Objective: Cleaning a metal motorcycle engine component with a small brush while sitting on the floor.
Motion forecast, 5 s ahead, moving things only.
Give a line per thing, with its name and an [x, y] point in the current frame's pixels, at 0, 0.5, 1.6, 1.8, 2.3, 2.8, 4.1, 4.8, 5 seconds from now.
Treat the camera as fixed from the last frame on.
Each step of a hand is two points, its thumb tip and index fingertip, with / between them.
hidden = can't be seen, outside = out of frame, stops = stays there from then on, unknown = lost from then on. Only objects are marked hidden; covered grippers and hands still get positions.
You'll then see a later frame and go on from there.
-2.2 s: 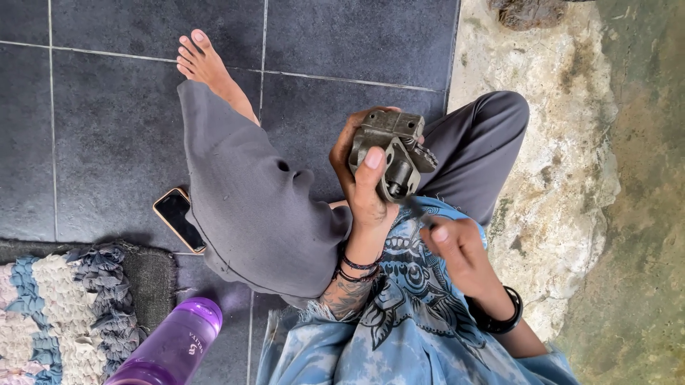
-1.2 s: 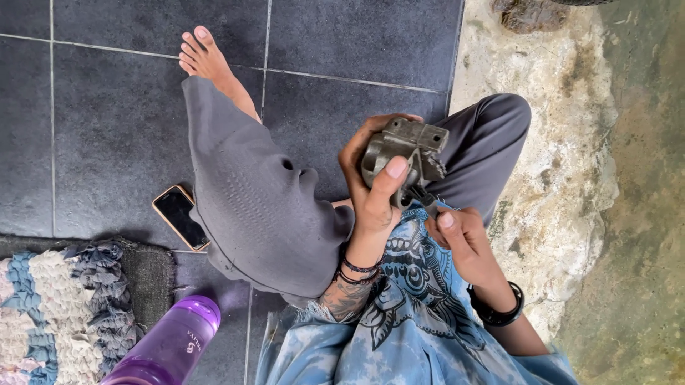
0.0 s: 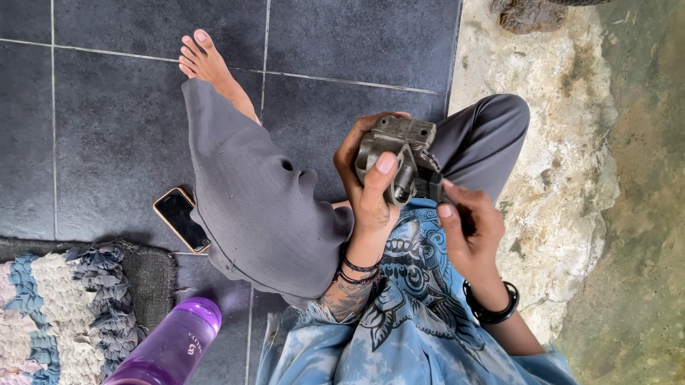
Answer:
gray metal engine component: [396, 157] [389, 155] [391, 155] [389, 156] [393, 156] [378, 161] [400, 165] [422, 172] [433, 177]
small black brush: [443, 196] [436, 202] [437, 195] [436, 194] [437, 189] [424, 209] [437, 197] [453, 206] [463, 211]
left hand: [393, 158]/[401, 128] [385, 154]/[392, 127] [391, 157]/[392, 127] [386, 158]/[389, 130] [390, 160]/[396, 127] [361, 166]/[374, 130] [422, 175]/[410, 136] [450, 182]/[440, 141] [462, 192]/[451, 151]
right hand: [444, 201]/[441, 185] [441, 209]/[435, 195] [438, 198]/[430, 184] [438, 199]/[433, 187] [439, 191]/[433, 176] [426, 211]/[417, 201] [438, 196]/[423, 184] [439, 202]/[444, 195] [444, 203]/[450, 196]

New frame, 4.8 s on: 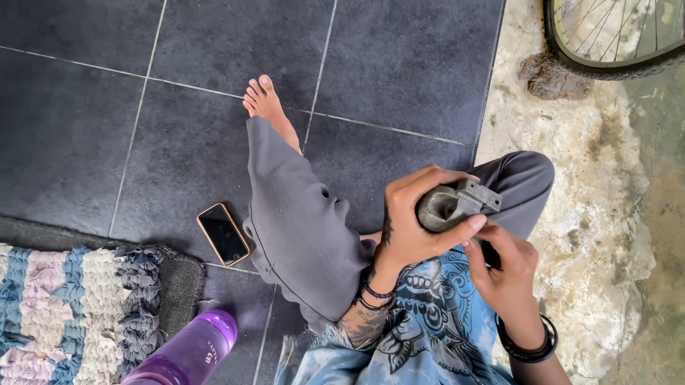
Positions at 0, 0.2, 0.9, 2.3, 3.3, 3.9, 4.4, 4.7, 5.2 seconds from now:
gray metal engine component: [455, 206] [465, 212] [462, 202] [441, 202] [433, 206] [426, 194] [429, 195] [430, 196] [424, 191]
small black brush: [482, 245] [492, 251] [488, 251] [471, 237] [468, 238] [451, 235] [455, 236] [462, 232] [450, 229]
left hand: [479, 217]/[472, 181] [490, 226]/[481, 190] [483, 216]/[478, 181] [462, 204]/[454, 180] [443, 209]/[439, 183] [433, 199]/[430, 168] [437, 198]/[436, 167] [438, 199]/[439, 167] [431, 192]/[427, 161]
right hand: [468, 240]/[473, 234] [473, 241]/[479, 235] [469, 247]/[477, 242] [462, 232]/[463, 229] [469, 236]/[464, 232] [451, 246]/[453, 233] [455, 249]/[456, 234] [463, 243]/[469, 231] [448, 239]/[456, 231]

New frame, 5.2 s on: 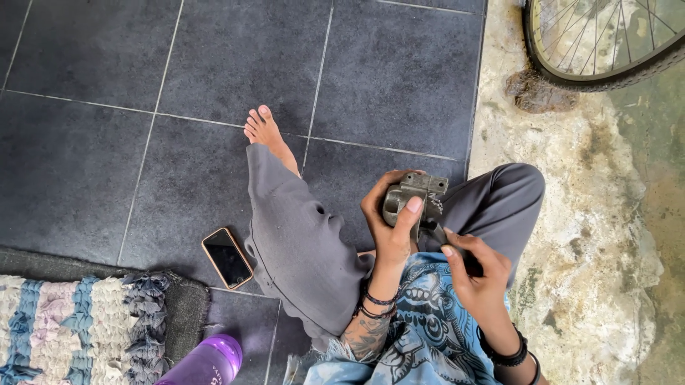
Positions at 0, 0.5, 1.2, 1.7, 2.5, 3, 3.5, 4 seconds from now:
gray metal engine component: [413, 203] [422, 204] [434, 209] [438, 210] [433, 207] [438, 202] stops
small black brush: [446, 240] [451, 239] [453, 245] [467, 235] [451, 232] [463, 234] [459, 226] [457, 223]
left hand: [419, 204]/[414, 176] [437, 206]/[432, 181] [423, 200]/[440, 186] [420, 188]/[446, 185] [415, 187]/[433, 183] [428, 190]/[435, 172] [425, 183]/[434, 168] [413, 188]/[428, 172]
right hand: [445, 249]/[452, 241] [448, 242]/[451, 232] [442, 240]/[445, 239] [465, 238]/[471, 242] [465, 244]/[449, 248] [470, 239]/[467, 242] [463, 236]/[463, 239] [462, 235]/[460, 238]

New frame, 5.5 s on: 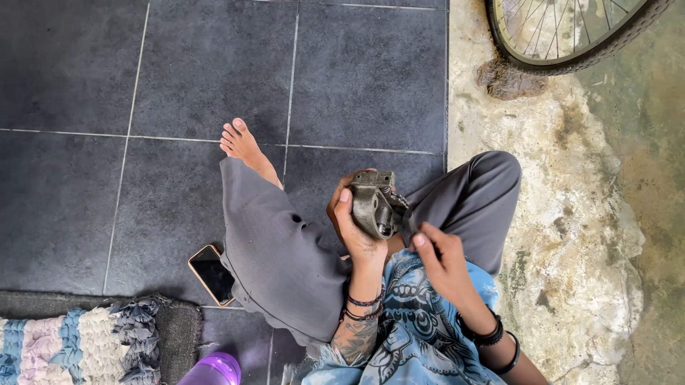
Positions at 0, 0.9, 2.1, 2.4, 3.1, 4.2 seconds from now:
gray metal engine component: [376, 203] [379, 186] [378, 199] [373, 202] [378, 211] [375, 206]
small black brush: [412, 229] [444, 213] [419, 225] [409, 245] [428, 212] [423, 217]
left hand: [347, 188]/[368, 179] [397, 197]/[350, 156] [348, 183]/[365, 156] [337, 185]/[361, 160] [348, 190]/[375, 168] [343, 187]/[371, 166]
right hand: [418, 233]/[409, 251] [457, 223]/[444, 215] [428, 233]/[420, 230] [414, 248]/[409, 245] [435, 218]/[430, 218] [425, 220]/[423, 220]

